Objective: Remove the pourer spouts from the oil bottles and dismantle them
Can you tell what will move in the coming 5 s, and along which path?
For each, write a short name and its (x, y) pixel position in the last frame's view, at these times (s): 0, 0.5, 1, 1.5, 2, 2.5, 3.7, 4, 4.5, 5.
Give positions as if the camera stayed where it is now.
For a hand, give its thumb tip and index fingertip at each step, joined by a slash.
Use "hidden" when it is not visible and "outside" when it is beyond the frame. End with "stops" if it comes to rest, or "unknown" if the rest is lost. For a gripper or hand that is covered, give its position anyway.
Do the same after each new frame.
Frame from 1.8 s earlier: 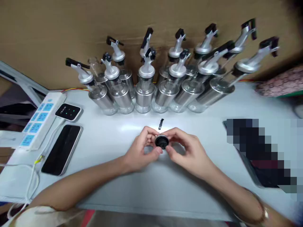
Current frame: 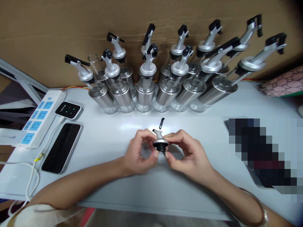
silver pourer spout with black stopper: (160, 143) (160, 136) (153, 134) (163, 142) (164, 144) (163, 142) (161, 140) (160, 141) (160, 143) (183, 142)
small black spout lever: (161, 122) (161, 122) (161, 122) (171, 133) (168, 130) (168, 131) (163, 129) (161, 132) (163, 137) (201, 155)
left hand: (159, 152)/(156, 141) (161, 150)/(163, 134) (161, 141)/(152, 134) (167, 153)/(155, 125) (168, 157)/(160, 124) (168, 155)/(161, 122) (165, 153)/(157, 121) (167, 154)/(159, 123) (156, 147)/(164, 129) (148, 153)/(151, 141)
right hand: (165, 151)/(167, 145) (161, 147)/(164, 140) (163, 137)/(160, 125) (174, 133)/(174, 136) (173, 133)/(173, 135) (172, 135)/(170, 136) (166, 139)/(160, 134) (164, 142)/(159, 133) (158, 150)/(156, 142) (177, 142)/(173, 142)

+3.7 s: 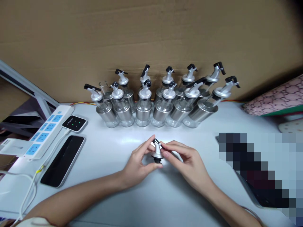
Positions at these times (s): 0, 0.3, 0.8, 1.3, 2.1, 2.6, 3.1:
silver pourer spout with black stopper: (158, 153) (157, 155) (157, 156) (176, 155) (185, 167) (181, 161) (194, 157)
small black spout lever: (157, 142) (156, 144) (158, 149) (184, 162) hidden hidden hidden
glass oil bottle with steel sleeve: (107, 96) (107, 96) (107, 96) (107, 96) (92, 94) (110, 134) (163, 157)
left hand: (162, 166)/(154, 135) (164, 167)/(156, 137) (154, 161)/(160, 143) (144, 162)/(145, 149) (91, 79)/(85, 78) (102, 116)/(82, 92) (171, 176)/(170, 162)
right hand: (162, 152)/(156, 147) (160, 154)/(155, 146) (155, 163)/(153, 155) (171, 155)/(167, 155) (185, 151)/(183, 167) (185, 145)/(182, 161) (210, 126)/(212, 128)

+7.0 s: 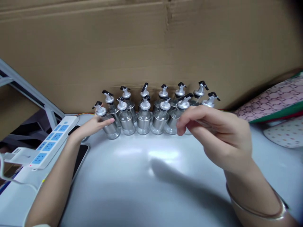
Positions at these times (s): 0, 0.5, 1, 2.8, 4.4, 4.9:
silver pourer spout with black stopper: (100, 111) (105, 106) (104, 106) (105, 106) hidden (104, 107)
small black spout lever: (98, 104) (102, 100) (101, 100) (102, 100) hidden (101, 101)
glass oil bottle with steel sleeve: (110, 127) (113, 122) (113, 122) (113, 123) hidden (111, 124)
glass oil bottle with steel sleeve: (115, 113) (115, 108) (115, 108) (116, 108) hidden (116, 107)
left hand: (113, 119)/(111, 112) (123, 122)/(112, 101) (123, 121)/(114, 104) (108, 111)/(111, 112) unknown
right hand: (190, 126)/(185, 133) (140, 144)/(130, 135) (138, 135)/(134, 124) (201, 91)/(197, 99) (243, 91)/(250, 89) outside

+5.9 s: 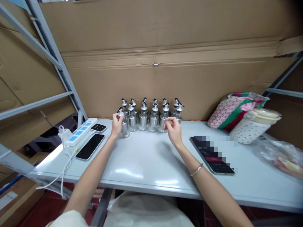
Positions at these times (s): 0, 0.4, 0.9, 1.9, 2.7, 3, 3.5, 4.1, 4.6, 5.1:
silver pourer spout with black stopper: (120, 114) (133, 121) (154, 132) (160, 132) (175, 123) (175, 122) (170, 124) (165, 126) (158, 134) (158, 140)
small black spout lever: (119, 110) (132, 116) (155, 127) (162, 126) hidden hidden hidden hidden (157, 128) (160, 135)
glass oil bottle with steel sleeve: (124, 128) (136, 139) (156, 153) (158, 153) (156, 150) (128, 131) (124, 120) (125, 124) stops
left hand: (122, 113)/(122, 111) (135, 121)/(133, 121) (155, 136)/(155, 133) (162, 135)/(163, 131) (160, 135)/(157, 126) (131, 115)/(124, 109) (125, 108)/(120, 105) (134, 116)/(127, 111) (159, 136)/(154, 139) (160, 144)/(158, 143)
right hand: (165, 119)/(164, 117) (154, 131)/(152, 133) (157, 132)/(153, 133) (164, 129)/(155, 131) (177, 113)/(171, 120) (178, 114)/(173, 120) (173, 116)/(168, 122) (164, 119)/(163, 126) (157, 125)/(156, 129) (161, 136)/(159, 136)

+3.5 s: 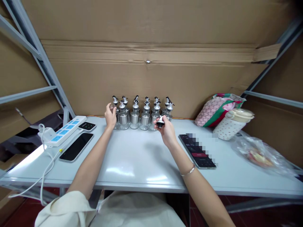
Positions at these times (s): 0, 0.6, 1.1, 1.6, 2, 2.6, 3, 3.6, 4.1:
silver pourer spout with black stopper: (160, 122) (156, 124) (149, 132) (149, 138) (146, 140) (145, 142) (140, 137) (142, 141) (142, 142)
small black spout lever: hidden hidden (148, 127) (151, 133) (147, 134) (143, 133) (150, 134) stops
left hand: (116, 106)/(111, 103) (125, 114)/(118, 109) (150, 134)/(145, 137) (151, 142)/(149, 140) (151, 144)/(146, 140) (150, 145)/(144, 146) (144, 139)/(138, 146) (147, 142)/(139, 149) (147, 142)/(140, 149)
right hand: (163, 114)/(158, 120) (155, 117)/(154, 124) (147, 123)/(147, 127) (151, 134)/(149, 134) (145, 139)/(143, 133) (139, 132)/(141, 133) (148, 135)/(148, 132) stops

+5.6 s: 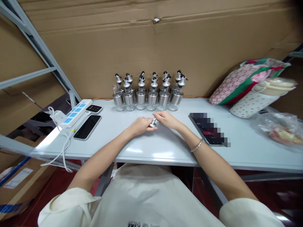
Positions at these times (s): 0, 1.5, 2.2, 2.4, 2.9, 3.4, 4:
silver pourer spout with black stopper: (153, 123) (144, 114) (145, 117) (144, 116) (146, 112) stops
left hand: (156, 128)/(150, 127) (148, 115)/(144, 120) (146, 119)/(143, 117) (144, 118)/(143, 118) (144, 115)/(146, 111) (143, 112)/(143, 114) (144, 110)/(144, 114)
right hand: (150, 117)/(150, 116) (153, 119)/(154, 119) (144, 116)/(149, 119) (144, 117)/(148, 118) (148, 114)/(148, 112) (147, 114)/(146, 115) (145, 112)/(144, 111)

